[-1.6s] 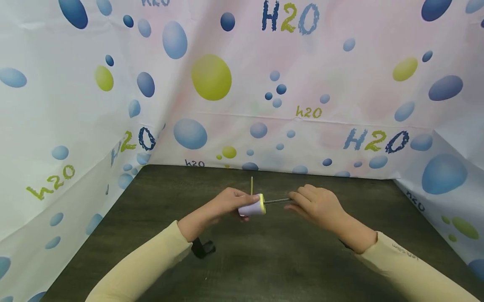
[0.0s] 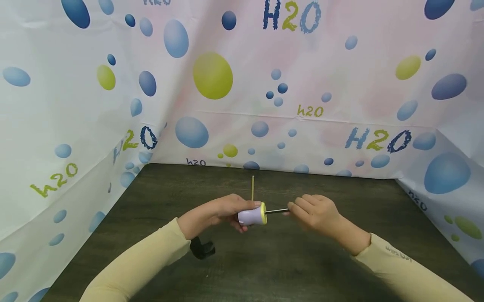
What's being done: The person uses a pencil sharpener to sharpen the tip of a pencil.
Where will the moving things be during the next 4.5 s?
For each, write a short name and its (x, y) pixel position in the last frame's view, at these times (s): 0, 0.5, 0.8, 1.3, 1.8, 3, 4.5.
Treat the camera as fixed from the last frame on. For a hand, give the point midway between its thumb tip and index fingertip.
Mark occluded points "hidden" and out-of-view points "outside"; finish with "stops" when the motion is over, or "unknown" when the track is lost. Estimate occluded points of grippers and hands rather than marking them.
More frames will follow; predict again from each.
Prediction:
lilac pencil sharpener with yellow lid: (253, 215) (256, 209) (255, 204) (251, 213) (260, 205) (260, 209) (262, 214)
left hand: (257, 213) (260, 211) (259, 206) (256, 210) (267, 211) (267, 214) (266, 215)
right hand: (287, 207) (288, 217) (282, 214) (287, 205) (291, 217) unknown

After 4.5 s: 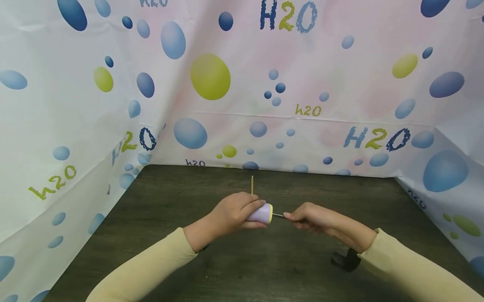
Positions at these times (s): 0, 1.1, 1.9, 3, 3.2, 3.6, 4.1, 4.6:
lilac pencil sharpener with yellow lid: (260, 214) (254, 204) (254, 215) (248, 206) (248, 211) (254, 208) (253, 210) (246, 205)
black pencil: (286, 216) (284, 205) (287, 209) (282, 200) (281, 204) (284, 210) (281, 214) (282, 207)
left hand: (264, 215) (262, 210) (259, 212) (254, 205) (254, 209) (260, 212) (258, 213) (252, 207)
right hand: (292, 221) (284, 213) (290, 207) (280, 203) (282, 205) (284, 213) (282, 221) (285, 210)

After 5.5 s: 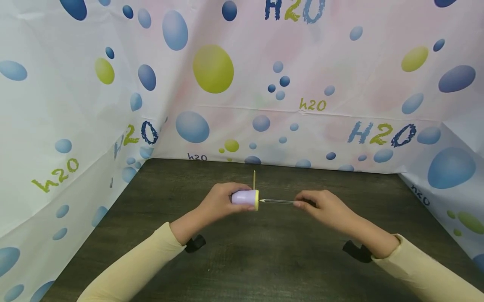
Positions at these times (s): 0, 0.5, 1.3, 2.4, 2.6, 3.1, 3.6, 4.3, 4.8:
lilac pencil sharpener with yellow lid: (245, 198) (243, 198) (240, 199) (237, 203) (237, 203) (240, 204) (240, 204) (241, 206) (243, 208)
black pencil: (287, 201) (288, 203) (291, 204) (293, 197) (294, 197) (290, 191) (287, 186) (283, 187) (281, 190)
left hand: (252, 200) (250, 200) (246, 202) (243, 205) (244, 206) (246, 208) (246, 208) stops
right hand: (293, 204) (294, 205) (296, 209) (297, 205) (295, 203) (290, 196) (287, 192) (282, 192) (279, 194)

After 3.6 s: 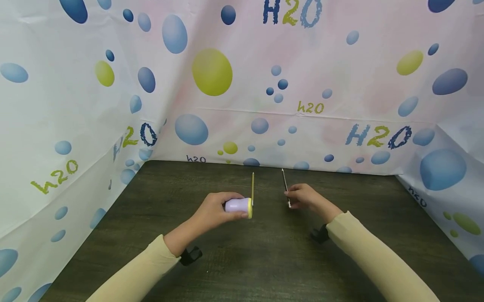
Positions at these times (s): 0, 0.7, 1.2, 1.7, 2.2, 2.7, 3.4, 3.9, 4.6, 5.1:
right hand: (286, 193) (281, 194) (278, 196) (277, 197) (277, 196) (283, 191) (276, 193) (263, 191) (255, 190) (252, 193)

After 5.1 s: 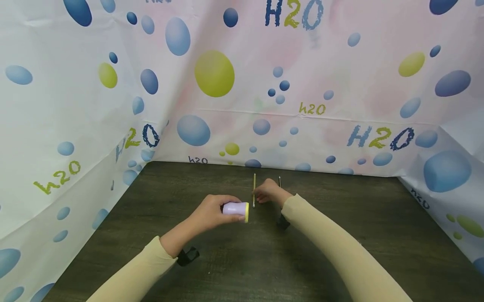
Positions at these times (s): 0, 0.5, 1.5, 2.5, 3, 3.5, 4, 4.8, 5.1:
lilac pencil sharpener with yellow lid: (236, 210) (236, 210) (233, 209) (232, 207) (230, 207) (228, 205) (229, 202) stops
yellow pencil: (254, 190) (254, 190) (255, 190) (256, 185) (256, 186) (263, 193) (270, 201) (278, 212) (278, 217)
left hand: (241, 212) (241, 213) (239, 212) (238, 210) (235, 209) (234, 206) (234, 204) stops
right hand: (253, 194) (252, 196) (254, 195) (255, 189) (255, 190) (262, 197) (269, 207) (278, 219) (280, 225)

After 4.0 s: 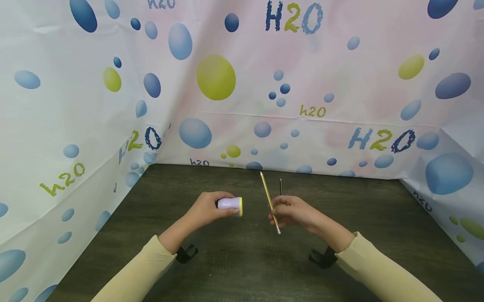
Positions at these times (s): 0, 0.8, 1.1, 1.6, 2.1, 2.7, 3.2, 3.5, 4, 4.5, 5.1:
lilac pencil sharpener with yellow lid: (230, 204) (231, 203) (233, 202) (235, 204) (240, 209) (243, 212) (245, 213) (251, 214) (257, 222) (251, 212) (257, 216)
yellow pencil: (270, 202) (278, 213) (277, 218) (277, 225) (277, 222) (277, 215) (278, 216) (282, 216) (283, 225) (283, 211) (286, 218)
left hand: (235, 206) (236, 206) (237, 204) (240, 207) (246, 212) (249, 215) (251, 215) (256, 216) (262, 223) (256, 211) (264, 220)
right hand: (269, 209) (279, 221) (280, 227) (281, 231) (282, 227) (285, 217) (279, 218) (282, 215) (285, 230) (283, 211) (288, 223)

